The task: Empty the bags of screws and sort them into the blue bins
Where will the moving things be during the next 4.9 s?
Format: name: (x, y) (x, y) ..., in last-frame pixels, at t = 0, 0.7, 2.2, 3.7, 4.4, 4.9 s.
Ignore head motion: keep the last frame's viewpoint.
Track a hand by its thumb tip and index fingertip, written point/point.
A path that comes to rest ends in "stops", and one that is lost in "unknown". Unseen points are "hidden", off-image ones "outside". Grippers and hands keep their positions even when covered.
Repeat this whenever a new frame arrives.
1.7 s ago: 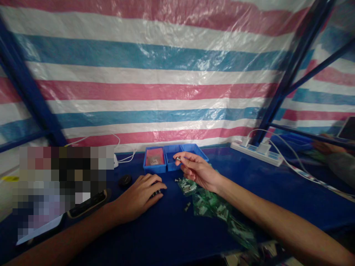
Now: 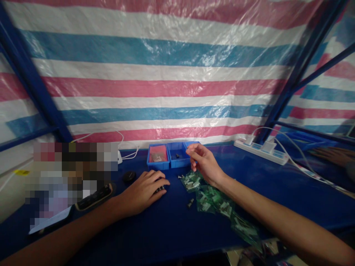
small silver screw: (191, 150) (186, 153) (183, 153) hidden (178, 165) (180, 158)
left hand: (166, 191)/(171, 187) (167, 192)/(171, 187) (166, 191)/(171, 187) (165, 189)/(163, 184) stops
right hand: (187, 151)/(189, 149) (184, 154)/(187, 151) (184, 153)/(184, 152) (177, 181)/(179, 177) (178, 169)/(178, 168) (182, 161)/(178, 158)

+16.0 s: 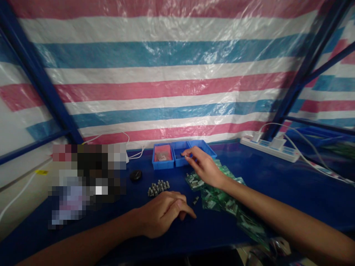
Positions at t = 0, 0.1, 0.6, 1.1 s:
left hand: (185, 201)/(198, 219) (184, 200)/(198, 215) (182, 205)/(201, 202) (188, 202)/(190, 212)

